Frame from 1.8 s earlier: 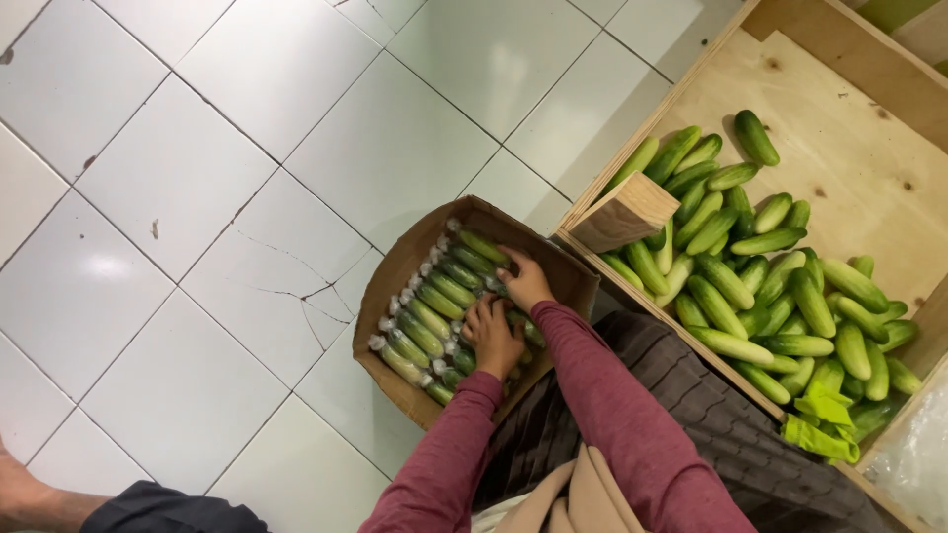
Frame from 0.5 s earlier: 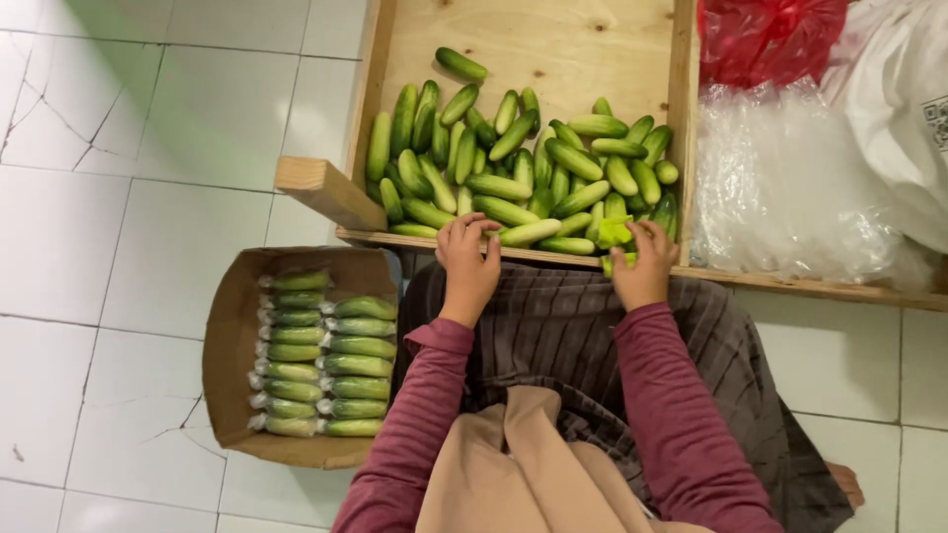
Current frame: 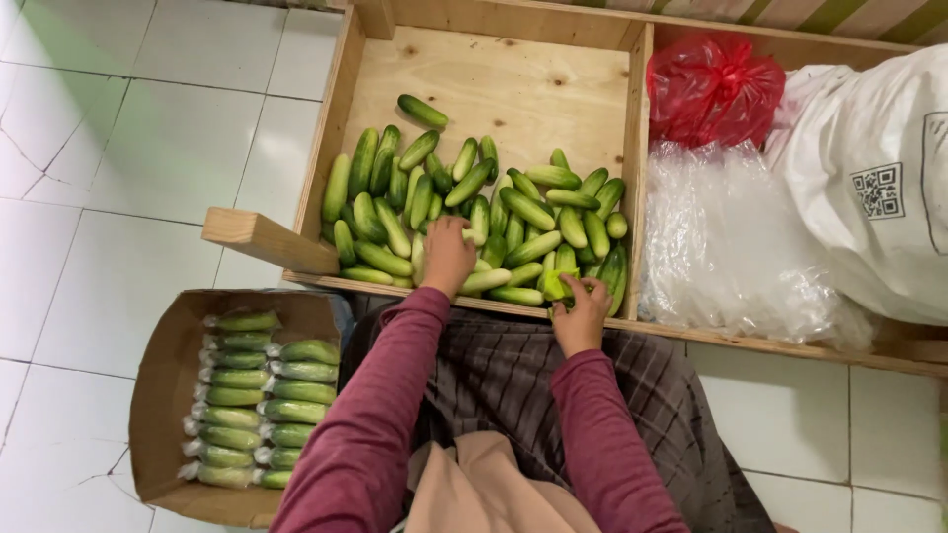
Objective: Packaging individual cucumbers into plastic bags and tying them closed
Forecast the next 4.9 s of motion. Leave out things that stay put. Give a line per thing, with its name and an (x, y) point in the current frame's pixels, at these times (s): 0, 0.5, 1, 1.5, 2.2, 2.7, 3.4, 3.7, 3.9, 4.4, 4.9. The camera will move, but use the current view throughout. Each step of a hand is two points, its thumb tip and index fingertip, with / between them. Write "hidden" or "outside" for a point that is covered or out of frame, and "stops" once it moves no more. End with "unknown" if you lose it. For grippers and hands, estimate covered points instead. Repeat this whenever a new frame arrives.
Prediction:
lime green cloth: (558, 284) (559, 281) (559, 280) (558, 285) (557, 287) (557, 288) (557, 289) (570, 298) (550, 318) (517, 299) (508, 309)
pale green cucumber: (465, 158) (465, 158) (465, 158) (465, 158) (478, 149) (444, 269) (465, 271) (499, 289) (507, 296) (508, 307) (501, 302)
dark green cucumber: (489, 155) (489, 155) (489, 155) (489, 155) (496, 151) (429, 259) (440, 271) (445, 278) stops
left hand: (471, 242)/(468, 230) (466, 207)/(455, 205) (490, 275)/(473, 267) (488, 175)/(469, 166) (506, 165)/(485, 174) (453, 282)/(423, 274) (479, 291)/(452, 250) (493, 298)/(504, 269) (498, 303)/(517, 275) (507, 286)/(519, 289) (503, 281)/(506, 283)
right hand: (559, 304)/(564, 278) (561, 302)/(563, 276) (559, 303)/(562, 277) (561, 305)/(564, 279) (560, 309)/(561, 282) (557, 307)/(563, 283) (571, 306)/(566, 283) (584, 313)/(580, 289) (564, 324)/(563, 305) (518, 301)/(523, 290) (505, 314)/(512, 305)

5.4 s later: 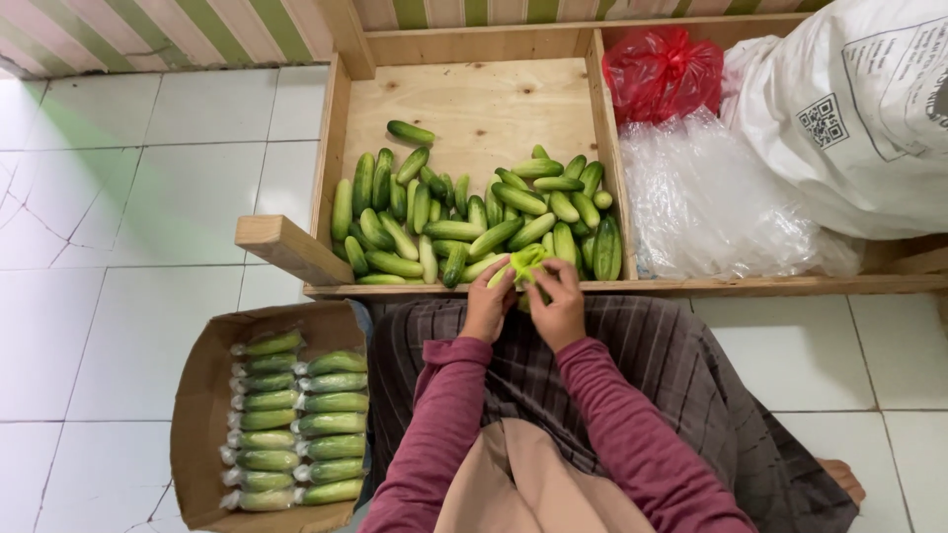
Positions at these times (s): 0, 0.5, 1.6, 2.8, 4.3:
lime green cloth: (529, 265) (532, 265) (506, 281) (494, 294) (502, 305)
pale green cucumber: (505, 275) (504, 275) (484, 272) (494, 276) (502, 278)
left hand: (515, 270)/(510, 258) (524, 277)/(510, 257) (472, 260)/(475, 262) (483, 267)/(490, 269) (491, 258)/(498, 265)
right hand: (527, 281)/(531, 270) (537, 283)/(535, 272) (506, 298)/(499, 284) (488, 312)/(490, 294) (502, 316)/(499, 300)

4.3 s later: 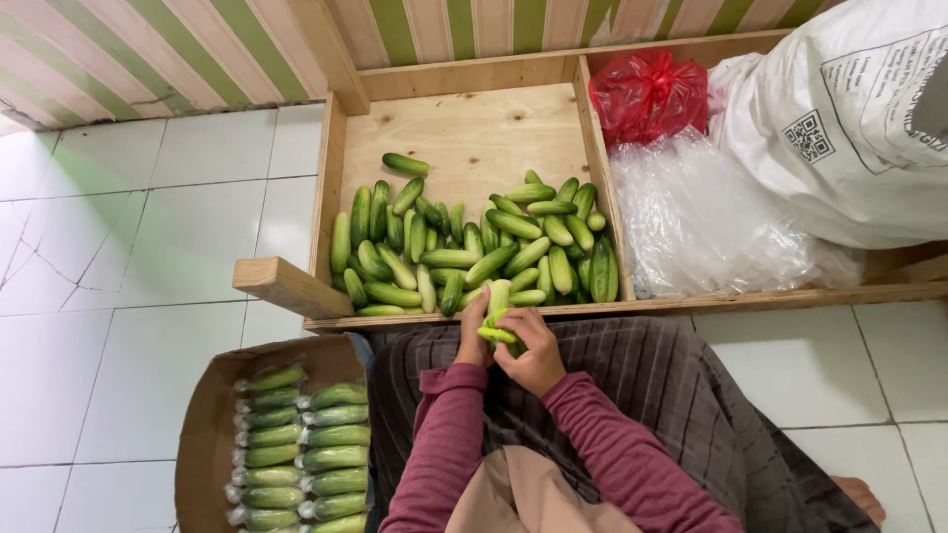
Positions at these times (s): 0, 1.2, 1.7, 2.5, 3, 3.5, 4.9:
lime green cloth: (498, 332) (501, 332) (521, 303) (533, 301) (504, 324) (504, 315) (512, 306)
pale green cucumber: (499, 302) (494, 304) (512, 331) (513, 326) (505, 302) (510, 301) (509, 329)
left hand: (487, 282)/(495, 289) (479, 281)/(500, 289) (510, 297)/(517, 302) (514, 288)/(521, 292) (493, 283)/(502, 288) (502, 289)/(510, 287) (507, 291)/(513, 290)
right hand: (499, 342)/(494, 326) (503, 342)/(493, 321) (517, 313)/(525, 292) (528, 311)/(536, 290) (499, 335)/(502, 307) (498, 336)/(499, 310) (520, 324)/(512, 298)

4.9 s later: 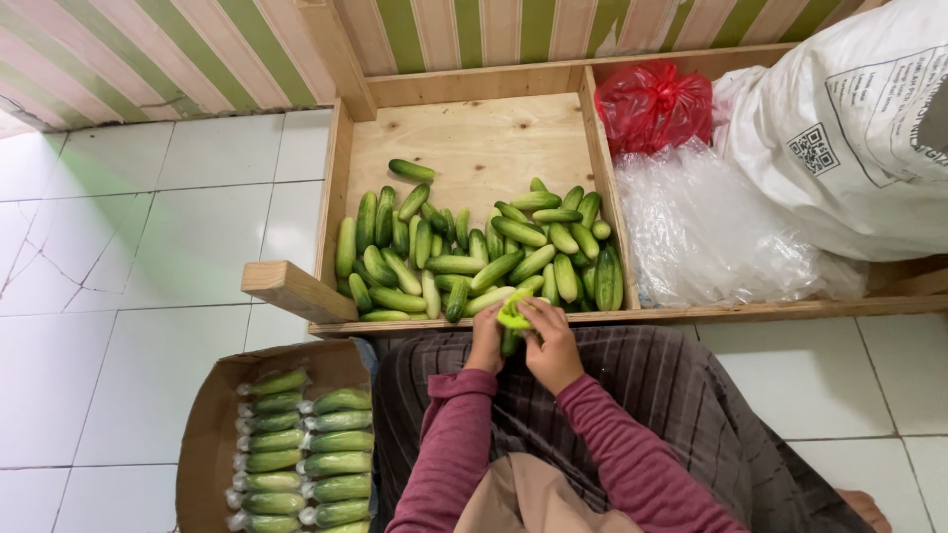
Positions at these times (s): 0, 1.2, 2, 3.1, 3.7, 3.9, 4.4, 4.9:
lime green cloth: (515, 312) (516, 319) (527, 303) (506, 327) (503, 334) (516, 317) (510, 321) (508, 321)
pale green cucumber: (511, 335) (508, 332) (516, 337) (508, 308) (501, 306) (508, 332) (506, 308) (504, 301)
left hand: (510, 297)/(516, 296) (504, 292)/(514, 298) (515, 300)/(524, 301) (501, 293)/(516, 293) (487, 291)/(498, 293) (505, 289)/(516, 293) (490, 291)/(501, 292) (492, 291)/(497, 296)
right hand: (523, 330)/(516, 304) (532, 335)/(508, 318) (534, 323)/(523, 298) (512, 345)/(497, 320) (508, 351)/(495, 330) (522, 336)/(511, 312) (518, 339)/(505, 316) (516, 339)/(503, 318)

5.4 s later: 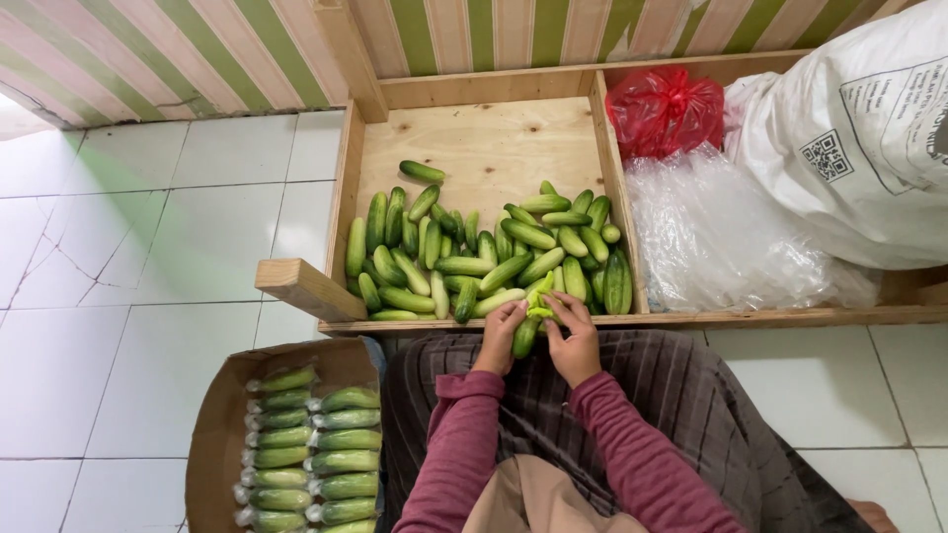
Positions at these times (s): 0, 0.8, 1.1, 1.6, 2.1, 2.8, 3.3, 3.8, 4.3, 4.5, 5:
lime green cloth: (539, 302) (534, 303) (516, 317) (515, 318) (535, 307) (537, 308) (536, 306) (524, 311) (520, 315) (536, 305) (528, 311)
left hand: (525, 299)/(532, 304) (522, 298)/(531, 302) (498, 292)/(508, 293) (506, 292)/(515, 292) (519, 301)/(525, 304) (518, 295)/(527, 301) (518, 296)/(529, 300) (512, 296)/(520, 297) (510, 295)/(519, 298) (526, 299)/(536, 299) (515, 299)/(524, 297)
right hand: (548, 320)/(541, 295) (540, 325)/(534, 298) (520, 340)/(510, 318) (519, 342)/(508, 322) (538, 327)/(531, 304) (538, 324)/(539, 299) (539, 319)/(540, 302) (525, 329)/(525, 311) (517, 336)/(517, 318) (538, 320)/(540, 301) (526, 329)/(527, 308)

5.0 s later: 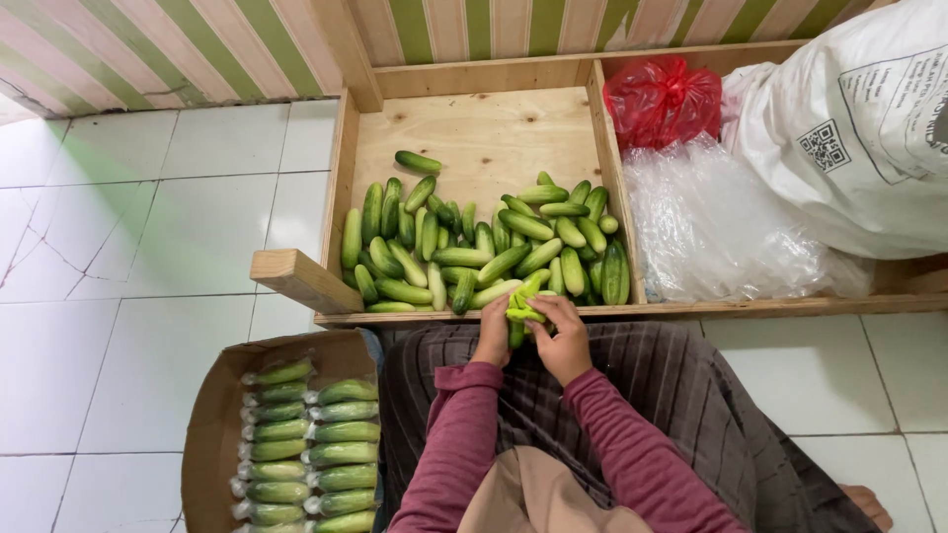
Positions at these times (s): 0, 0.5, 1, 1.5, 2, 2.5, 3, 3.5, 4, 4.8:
lime green cloth: (526, 302) (519, 308) (550, 270) (546, 272) (546, 272) (546, 272) (546, 272) (546, 272) (546, 272) hidden
pale green cucumber: (517, 327) (514, 323) (521, 306) (550, 293) (578, 304) (642, 301) (651, 298) (653, 302) (656, 300) (682, 301)
clear plastic bag: hidden hidden hidden hidden hidden hidden hidden (666, 243) (641, 253) (618, 238)
left hand: (512, 291)/(522, 289) (510, 285)/(518, 289) (512, 282)/(520, 286) (535, 285)/(543, 287) (564, 273)/(569, 278) (660, 250)/(655, 235) (674, 240)/(665, 236) (680, 230)/(669, 233) (652, 229)/(645, 232) (635, 278)/(616, 268)
right hand: (525, 320)/(526, 300) (519, 326)/(518, 307) (551, 283)/(567, 261) (542, 296)/(552, 283) (570, 307)/(574, 301) (644, 302)/(629, 291) (655, 297)/(642, 284) (656, 301)/(642, 290) (659, 300)/(647, 285) (657, 295)/(665, 297)

